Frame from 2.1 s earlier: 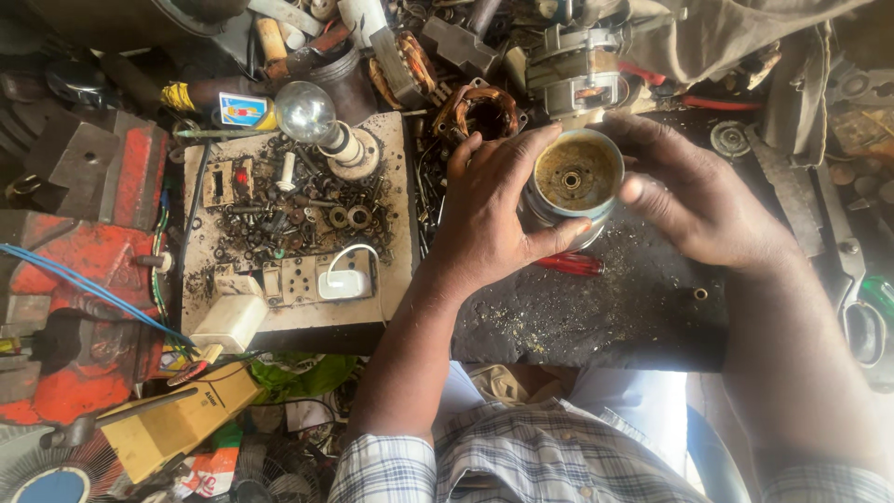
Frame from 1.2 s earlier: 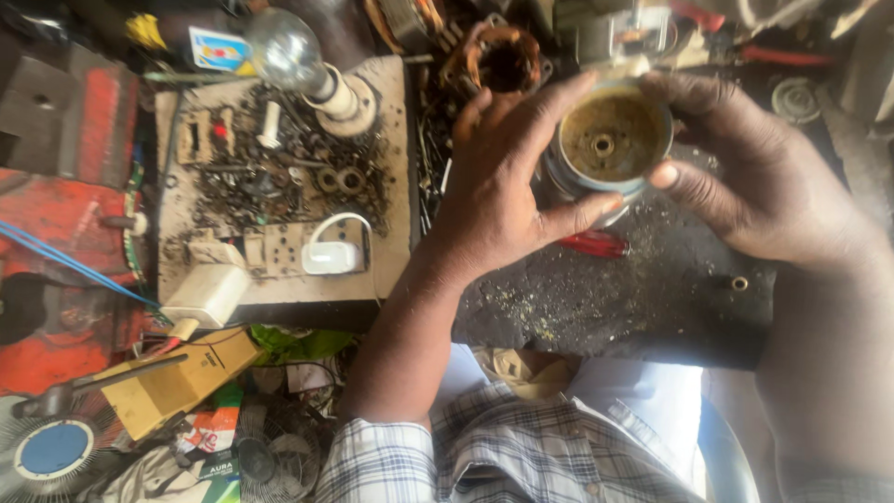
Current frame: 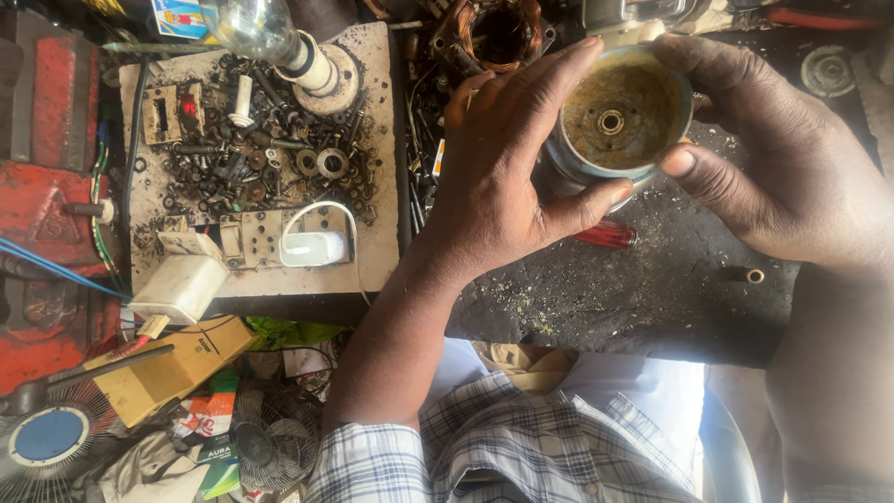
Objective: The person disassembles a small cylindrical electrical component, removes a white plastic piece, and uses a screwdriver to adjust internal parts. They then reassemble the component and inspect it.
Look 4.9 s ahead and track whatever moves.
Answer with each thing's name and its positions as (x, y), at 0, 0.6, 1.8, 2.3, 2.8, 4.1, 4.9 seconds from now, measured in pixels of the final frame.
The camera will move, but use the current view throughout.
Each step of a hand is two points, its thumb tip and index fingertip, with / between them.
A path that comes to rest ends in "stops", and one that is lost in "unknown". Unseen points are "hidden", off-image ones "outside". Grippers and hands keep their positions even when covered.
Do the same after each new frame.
light blue plastic jar base: (622, 116) (617, 119) (621, 130) (618, 132) (620, 130) (620, 131) (637, 134)
left hand: (630, 193)/(582, 47) (620, 189)/(581, 52) (625, 200)/(588, 71) (623, 199)/(588, 78) (622, 195)/(590, 75) (619, 205)/(564, 63) (618, 203)/(563, 85)
right hand: (665, 171)/(665, 50) (634, 214)/(675, 26) (611, 222)/(688, 21) (604, 224)/(688, 28) (608, 222)/(688, 25) (631, 207)/(668, 64) (648, 216)/(697, 44)

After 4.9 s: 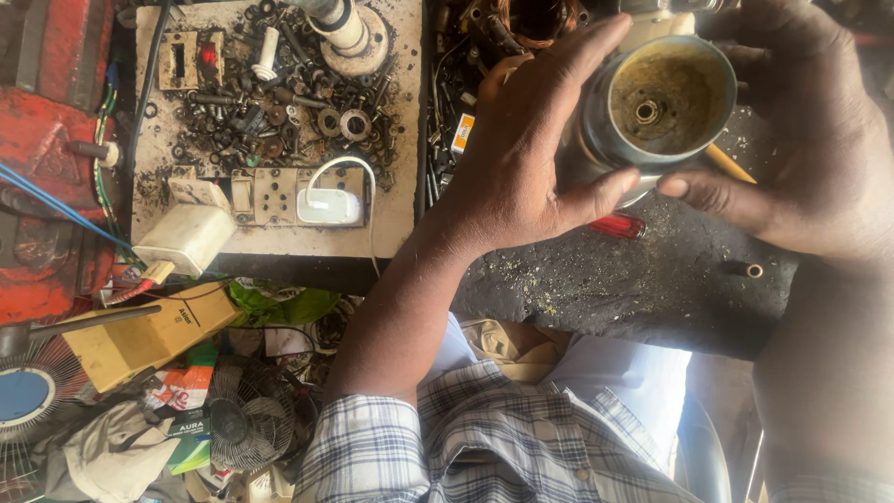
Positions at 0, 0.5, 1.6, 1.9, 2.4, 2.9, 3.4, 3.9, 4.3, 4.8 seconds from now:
light blue plastic jar base: (665, 102) (663, 98) (608, 61) (611, 65) (670, 103) (676, 105) stops
left hand: (633, 180)/(596, 43) (650, 189)/(611, 46) (619, 133)/(538, 13) (622, 139)/(542, 18) (663, 179)/(630, 46) (668, 189)/(641, 52) (667, 184)/(637, 45) stops
right hand: (666, 190)/(744, 3) (665, 181)/outside (655, 125)/(704, 57) (657, 137)/(708, 65) (745, 146)/(784, 18) (698, 177)/(736, 44) (694, 170)/(750, 32) (695, 169)/(733, 36) (688, 169)/(736, 39) (697, 180)/(745, 49)

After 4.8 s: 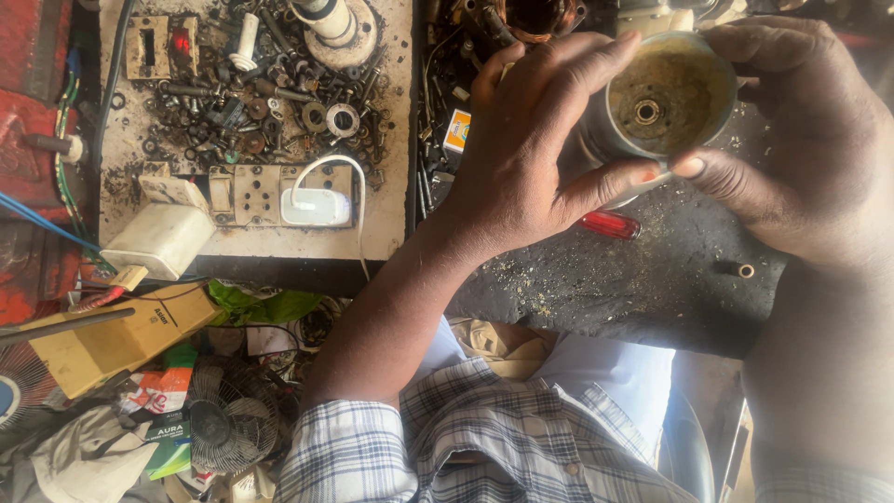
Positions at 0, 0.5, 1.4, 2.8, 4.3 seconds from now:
light blue plastic jar base: (664, 101) (665, 100) (664, 105) (643, 93) (652, 96)
left hand: (653, 182)/(622, 42) (640, 170)/(618, 50) (628, 155)/(627, 56) (634, 167)/(609, 19) (637, 160)/(637, 23)
right hand: (682, 182)/(731, 48) (659, 186)/(669, 66) (650, 192)/(715, 45) (641, 172)/(702, 20) (651, 175)/(718, 15)

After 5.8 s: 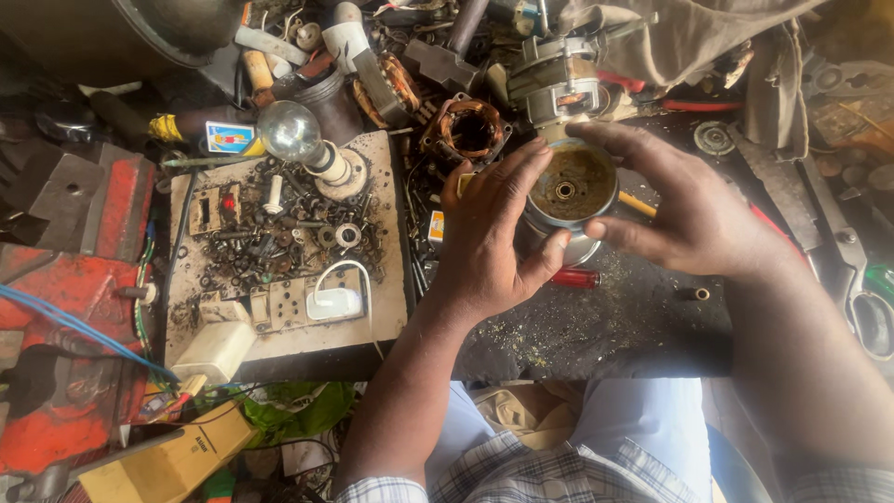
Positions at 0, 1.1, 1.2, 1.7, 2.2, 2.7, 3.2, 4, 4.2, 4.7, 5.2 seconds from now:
light blue plastic jar base: (571, 186) (566, 189) (565, 193) (570, 193) (575, 197) (576, 196) (576, 198) (579, 189) (579, 188) (582, 188) (670, 119)
left hand: (561, 232)/(538, 152) (552, 239)/(535, 155) (554, 239)/(537, 157) (567, 242)/(534, 157) (574, 250)/(533, 160) (580, 258)/(532, 158) (585, 259)/(534, 156) (590, 253)/(538, 151) stops
right hand: (590, 239)/(586, 130) (573, 246)/(583, 139) (587, 249)/(587, 144) (585, 250)/(587, 144) (584, 254)/(595, 143) (584, 263)/(597, 129) (580, 261)/(596, 134) (589, 250)/(609, 118) (595, 245)/(605, 123) (592, 246)/(604, 127) (645, 191)/(680, 98)

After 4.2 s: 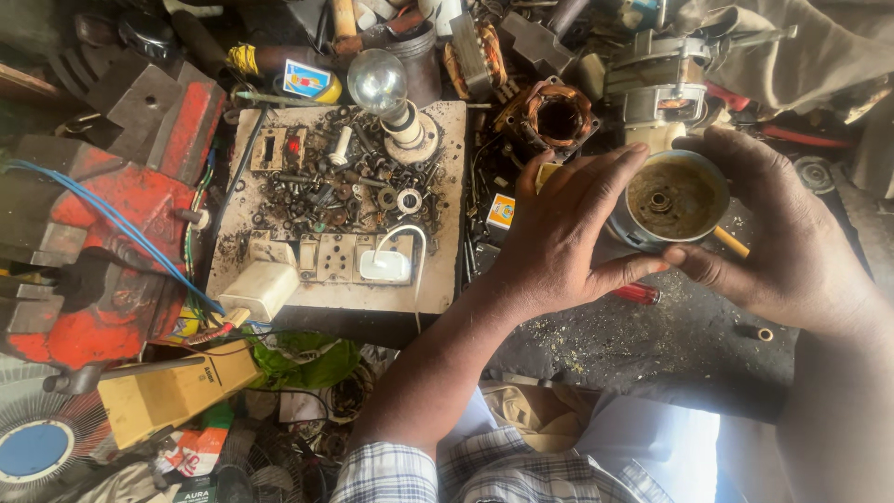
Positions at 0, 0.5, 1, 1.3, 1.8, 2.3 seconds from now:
light blue plastic jar base: (670, 200) (674, 200) (799, 143) (773, 183) (797, 176) (797, 176)
left hand: (662, 272)/(635, 152) (665, 270)/(638, 150) (665, 274)/(639, 155) (658, 264)/(652, 172) (660, 268)/(647, 166) (661, 274)/(651, 173)
right hand: (672, 262)/(719, 135) (666, 263)/(716, 140) (748, 216)/(814, 124) (756, 221)/(805, 131) (655, 220)/(674, 181) (655, 234)/(680, 203)

